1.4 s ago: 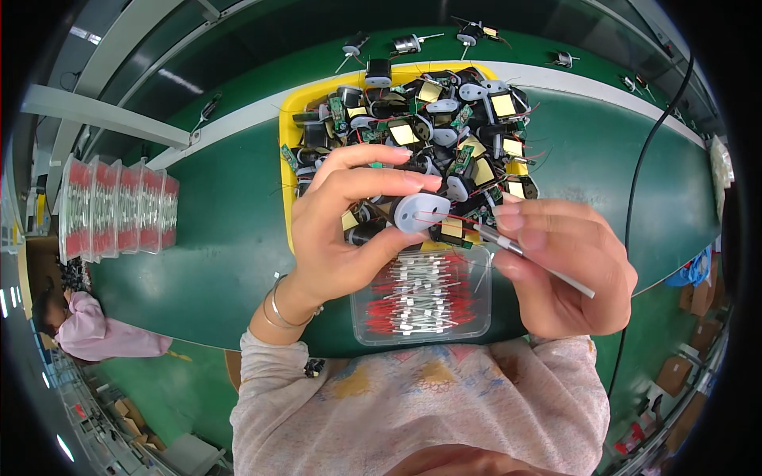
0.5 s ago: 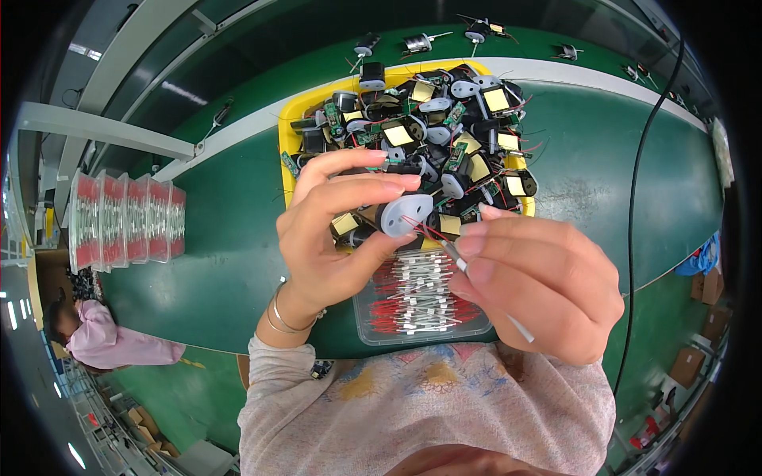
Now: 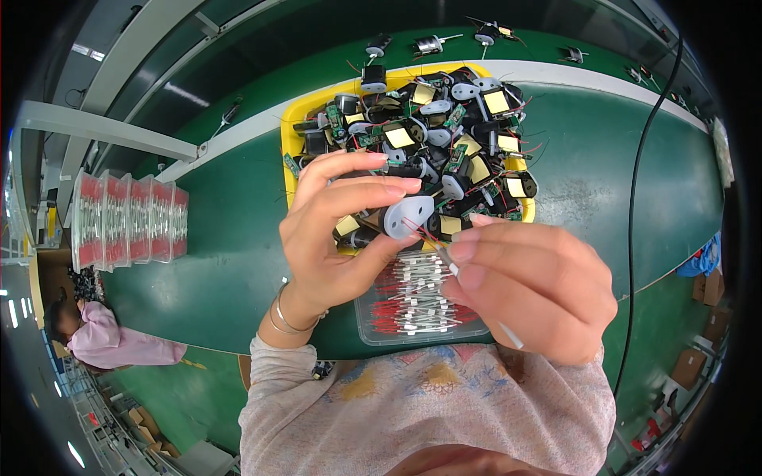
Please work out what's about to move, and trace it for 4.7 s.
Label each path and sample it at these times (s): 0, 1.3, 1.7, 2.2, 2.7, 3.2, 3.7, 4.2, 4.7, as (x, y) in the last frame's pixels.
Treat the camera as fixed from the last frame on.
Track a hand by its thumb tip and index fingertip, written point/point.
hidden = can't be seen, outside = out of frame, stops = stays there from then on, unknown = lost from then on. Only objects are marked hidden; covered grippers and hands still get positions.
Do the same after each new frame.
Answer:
black housing with gray cap: (402, 218) (410, 233) (387, 223) (379, 263) (377, 208) (377, 203) (369, 100) (374, 52) hidden
metal probe with red wires: (464, 281) (468, 244) (437, 222) (426, 262) (447, 183) (437, 172) (409, 79) (399, 52) hidden
left hand: (411, 229)/(392, 192) (424, 257)/(411, 201) (408, 242)/(382, 207) (396, 276)/(379, 245) (389, 225)/(373, 200) (379, 214)/(370, 187) (359, 85)/(360, 101) (377, 81)/(383, 56) (339, 63)/(342, 68)
right hand: (449, 275)/(481, 271) (443, 243)/(453, 230) (455, 228)/(454, 206) (461, 279)/(437, 238) (434, 192)/(434, 167) (424, 198)/(435, 115) (458, 167)/(469, 115) (533, 156)/(540, 130) (455, 306)/(441, 291)

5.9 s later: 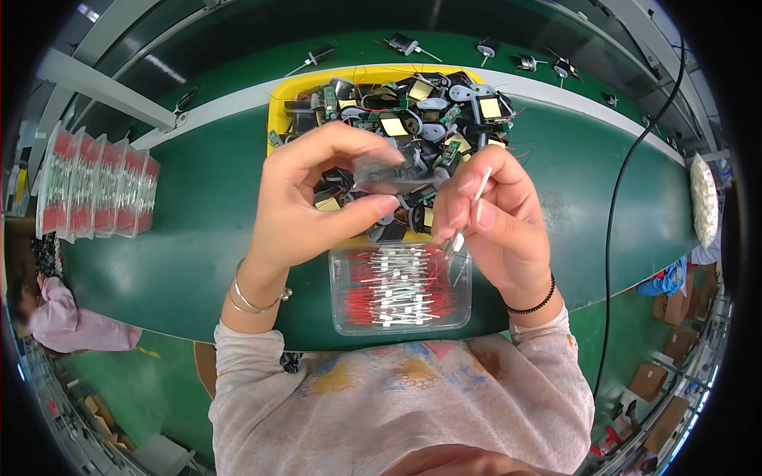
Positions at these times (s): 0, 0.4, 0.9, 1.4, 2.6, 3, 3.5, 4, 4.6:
black housing with gray cap: (391, 176) (399, 173) (391, 190) (422, 249) (414, 224) (410, 220) (408, 221) (410, 224) (401, 235)
metal probe with red wires: (469, 214) (469, 214) (496, 184) (489, 183) (528, 249) (488, 291) (471, 296) (471, 297) (443, 235)
left hand: (388, 204)/(379, 159) (413, 202)/(392, 151) (416, 233)/(409, 159) (424, 298)/(439, 236) (427, 249)/(408, 201) (422, 234)/(405, 195) (417, 236)/(404, 196) (418, 243)/(402, 200) (411, 256)/(396, 228)
right hand: (480, 214)/(471, 183) (491, 203)/(476, 175) (527, 166)/(512, 143) (478, 190)/(484, 148) (469, 253)/(507, 225) (454, 280)/(490, 267) (453, 291)/(474, 276) (466, 294)/(468, 276) (462, 260)/(468, 229)

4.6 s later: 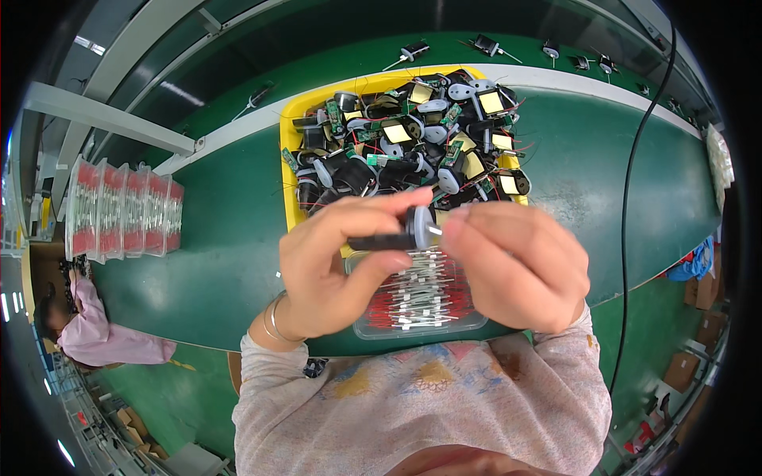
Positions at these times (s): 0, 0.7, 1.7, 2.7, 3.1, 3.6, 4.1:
black housing with gray cap: (393, 233) (384, 232) (367, 52) stops
metal probe with red wires: (441, 232) (434, 217) (390, 48) stops
black housing with gray cap: hidden hidden hidden (368, 177) (359, 231) (391, 234) (403, 220)
metal probe with red wires: hidden hidden hidden hidden (458, 222) (500, 171) (517, 214)
left hand: (412, 254)/(393, 228) (411, 245)/(391, 222) (367, 44)/(353, 28) (388, 213)/(384, 127) (369, 267)/(387, 207) (403, 291)/(416, 221) (424, 247)/(408, 188)
right hand: (462, 255)/(458, 224) (448, 224)/(442, 190) (599, 120)/(597, 67) (430, 287)/(420, 279) (476, 227)/(459, 210) (480, 186)/(483, 161) (490, 228)/(504, 191)

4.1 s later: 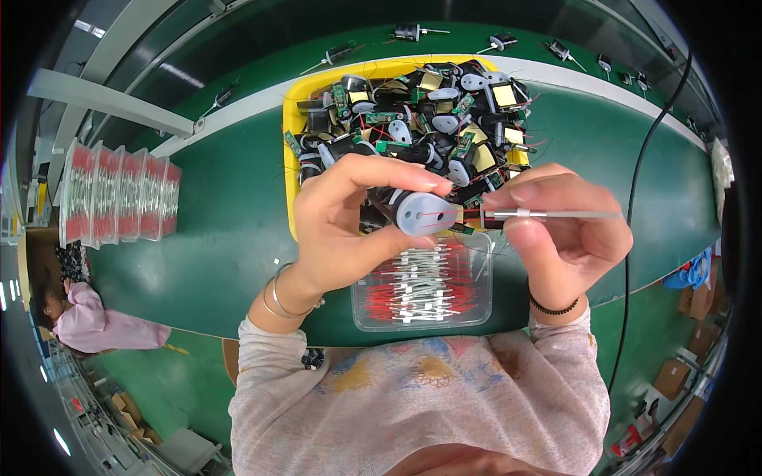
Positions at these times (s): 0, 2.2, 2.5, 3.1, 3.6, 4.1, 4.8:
black housing with gray cap: (414, 212) (407, 221) (406, 219) (397, 227) (385, 179) (361, 51) (361, 51)
metal probe with red wires: (538, 214) (470, 259) (441, 219) (439, 218) (440, 160) (383, 45) (383, 45)
left hand: (434, 241)/(422, 178) (424, 234)/(409, 187) (413, 238)/(394, 213) (407, 234)/(395, 216) (389, 189)/(383, 164) (354, 30)/(340, 20) (374, 65)/(391, 66)
right hand: (510, 227)/(527, 189) (452, 244)/(464, 221) (469, 236)/(470, 214) (458, 216)/(452, 203) (453, 163)/(454, 141) (573, 108)/(580, 83) (444, 273)/(434, 266)

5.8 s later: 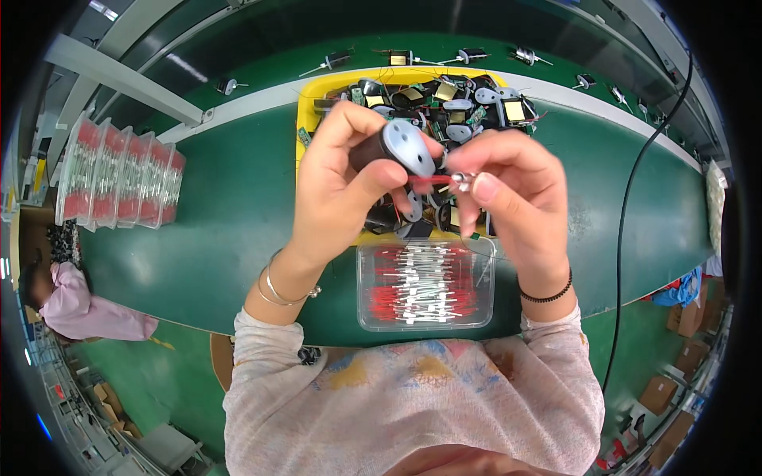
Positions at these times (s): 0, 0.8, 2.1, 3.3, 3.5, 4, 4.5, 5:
black housing with gray cap: (393, 149) (419, 222) (432, 210) (429, 168) (427, 157) (357, 33) (354, 50) (354, 50)
metal probe with red wires: (462, 181) (513, 179) (488, 261) (477, 146) (473, 124) (384, 26) (353, 35) (353, 35)
left hand: (393, 166)/(385, 137) (427, 266)/(448, 211) (441, 237)/(439, 187) (407, 183)/(395, 162) (401, 167)/(389, 151) (358, 40)/(348, 37) (403, 99)/(401, 95) (412, 128)/(402, 112)
right hand: (478, 190)/(463, 160) (498, 180)/(506, 151) (471, 245)/(503, 240) (472, 159)/(482, 93) (456, 135)/(454, 100) (583, 104)/(583, 76) (626, 144)/(584, 127) (435, 273)/(429, 263)

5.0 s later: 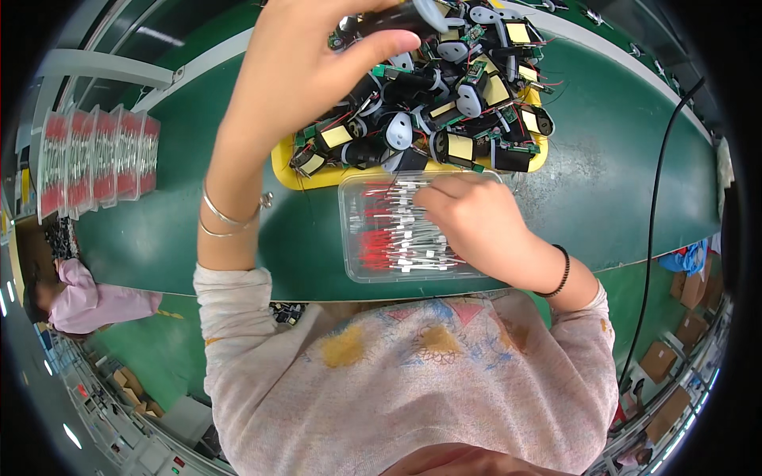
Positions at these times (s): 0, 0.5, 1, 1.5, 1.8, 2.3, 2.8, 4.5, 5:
black housing with gray cap: (405, 18) (377, 76) (399, 163) (420, 189) (393, 134) (422, 132) (414, 134) (386, 88) (385, 57)
metal probe with red wires: hidden hidden (483, 119) (497, 95) (567, 57) (593, 163) (581, 190) (460, 70) (454, 20)
left hand: (391, 39)/(376, 19) (410, 127)/(350, 36) (421, 229)/(440, 162) (416, 245)/(458, 171) (405, 191)/(417, 108) (431, 172)/(433, 83) (428, 170)/(426, 87) (396, 112)/(371, 80) (375, 55)/(364, 49)
right hand: (435, 215)/(427, 203) (435, 231)/(432, 215) (490, 136)/(493, 107) (469, 117)/(456, 93) (513, 75)/(530, 29) (535, 188)/(581, 136) (510, 200)/(572, 154) (466, 94)/(470, 27) (466, 29)/outside

